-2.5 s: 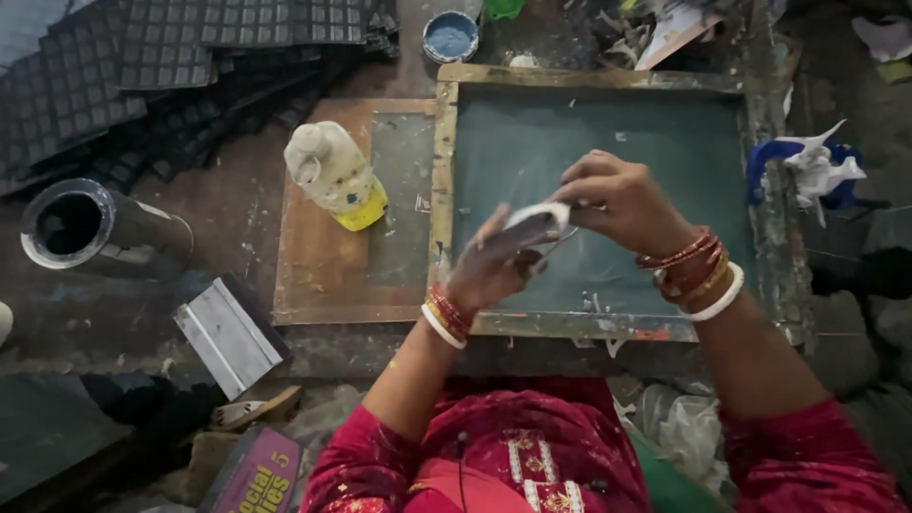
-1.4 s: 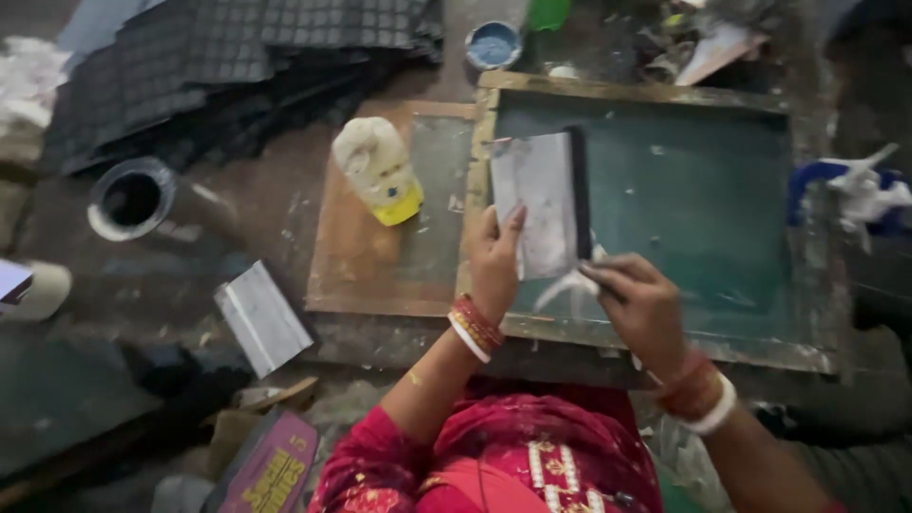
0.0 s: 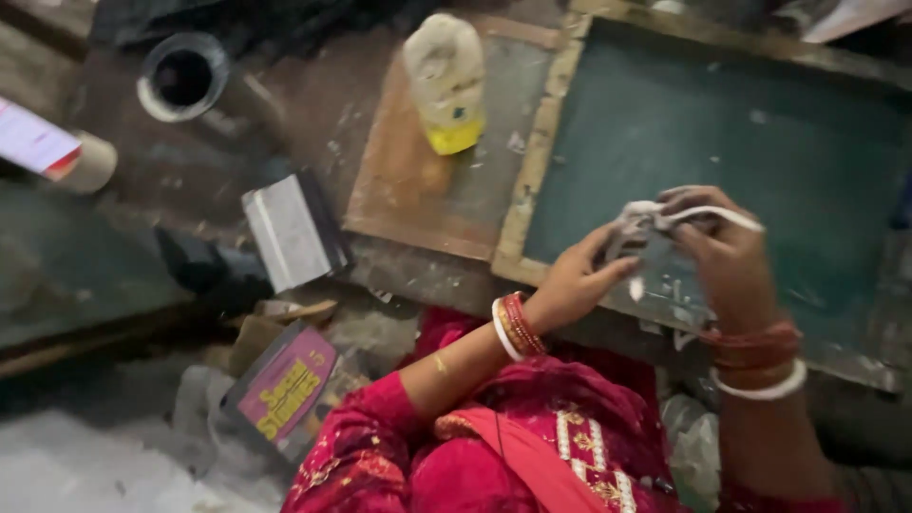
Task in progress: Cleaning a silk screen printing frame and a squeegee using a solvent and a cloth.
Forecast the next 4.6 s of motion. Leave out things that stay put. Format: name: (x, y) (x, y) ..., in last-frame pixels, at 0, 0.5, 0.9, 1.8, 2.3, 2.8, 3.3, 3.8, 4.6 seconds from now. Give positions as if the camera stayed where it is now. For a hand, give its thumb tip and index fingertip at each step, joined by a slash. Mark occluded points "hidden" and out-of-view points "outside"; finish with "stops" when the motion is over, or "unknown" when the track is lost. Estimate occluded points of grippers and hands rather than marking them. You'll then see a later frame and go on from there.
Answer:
small stained white cloth: (644, 228) (650, 243) (742, 247) (712, 174) (744, 221) (790, 165) (641, 180) (679, 67) (634, 142)
wooden silk screen frame with green mesh: (727, 185) (727, 185) (727, 185) (713, 170) (712, 165) (708, 164) (711, 161) (711, 164) (700, 165)
left hand: (632, 265)/(632, 225) (615, 227)/(642, 232) (518, 258)/(492, 222) (513, 297)/(492, 240) stops
right hand: (679, 223)/(668, 210) (666, 247)/(652, 212) (743, 245)/(743, 227) (709, 172)/(717, 141) (731, 241)/(741, 213) (804, 176)/(798, 150) (656, 187)/(651, 180) (693, 66)/(689, 64) (632, 170)/(621, 165)

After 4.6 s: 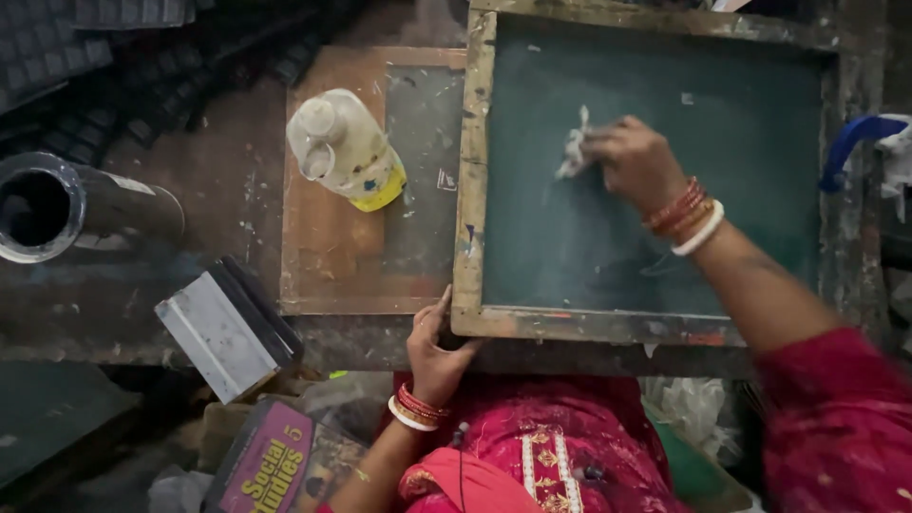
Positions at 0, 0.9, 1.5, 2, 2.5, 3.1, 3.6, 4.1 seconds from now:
small stained white cloth: (577, 147) (598, 217) (600, 85) (568, 54) (553, 47) (516, 31) (516, 48) (504, 159)
left hand: (481, 339)/(450, 285) (492, 348)/(467, 295) (509, 347)/(470, 294) (510, 346)/(468, 293) (508, 347)/(470, 295) (514, 348)/(474, 296) (509, 347)/(467, 292) (506, 345)/(466, 295)
right hand: (580, 178)/(568, 174) (618, 222)/(601, 228) (599, 117)/(576, 105) (572, 88)/(550, 77) (564, 82)/(538, 80) (532, 60)/(514, 50) (516, 72)/(504, 76) (511, 168)/(504, 172)

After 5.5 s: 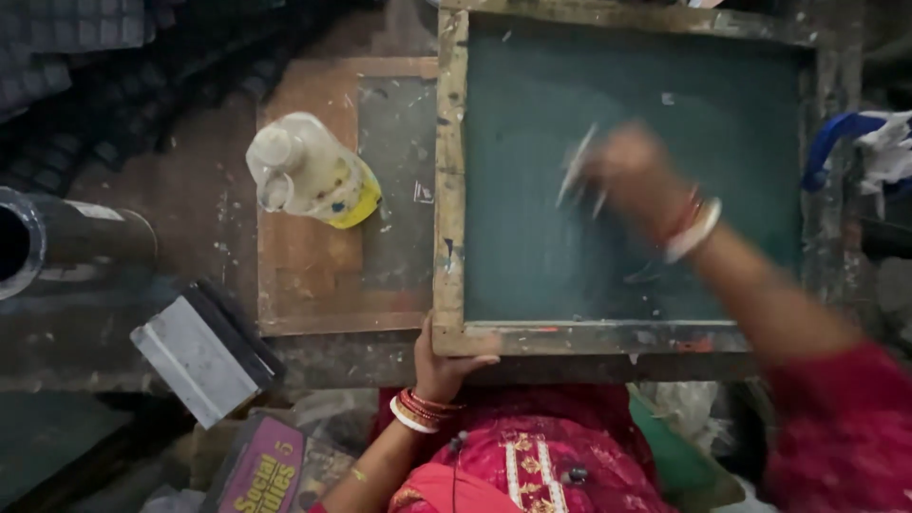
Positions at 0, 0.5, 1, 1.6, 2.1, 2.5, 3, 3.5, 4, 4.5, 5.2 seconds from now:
small stained white cloth: (583, 168) (494, 213) (668, 223) (525, 305) (704, 301) (678, 305) (519, 235) (514, 303) (486, 119) (581, 260) (603, 167)
right hand: (596, 173)/(579, 176) (522, 213)/(497, 209) (678, 243)/(667, 227) (534, 306)/(535, 294) (713, 300)/(711, 282) (670, 314)/(680, 298) (525, 246)/(509, 224) (540, 318)/(512, 317) (507, 127)/(490, 121) (603, 257)/(577, 263) (624, 172)/(607, 173)

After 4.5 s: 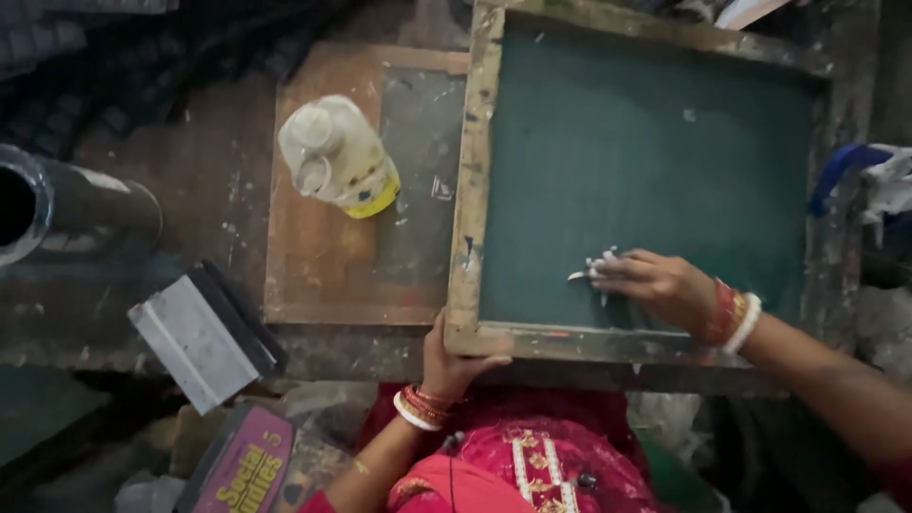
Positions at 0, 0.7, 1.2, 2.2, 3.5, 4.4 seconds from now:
small stained white cloth: (600, 271) (627, 181) (621, 296) (604, 184) (534, 231) (542, 70)
wooden silk screen frame with green mesh: (650, 182) (656, 193) (659, 197) (661, 201) (661, 191) (666, 198)
right hand: (622, 269)/(596, 273) (647, 187)/(629, 187) (642, 290)/(622, 282) (619, 178)/(604, 183) (559, 237)/(541, 239) (550, 95)/(537, 82)

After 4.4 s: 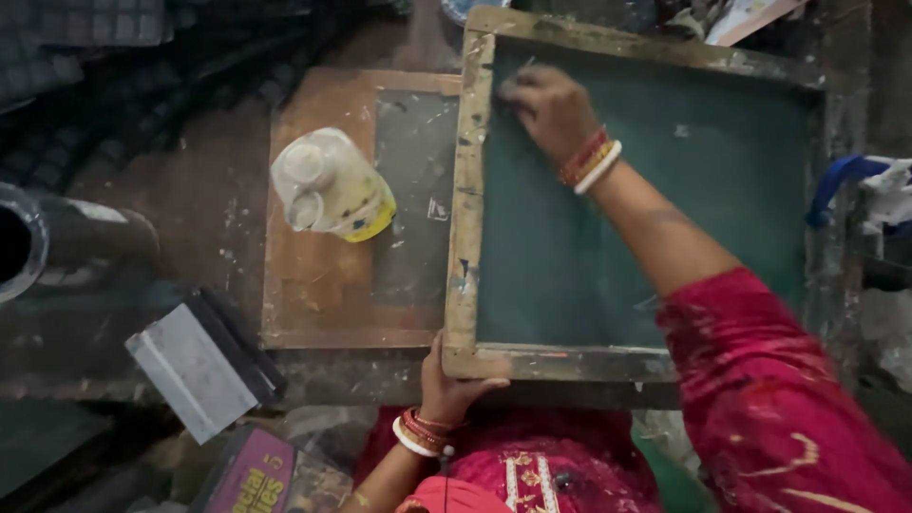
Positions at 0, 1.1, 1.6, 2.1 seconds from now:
small stained white cloth: (514, 87) (680, 108) (751, 111) (653, 106)
left hand: (504, 382)/(461, 328) (497, 376)/(456, 322) (495, 374)/(454, 321) (488, 370)/(445, 317)
right hand: (524, 110)/(510, 99) (674, 106)/(675, 113) (731, 107)/(727, 101) (659, 113)/(647, 112)

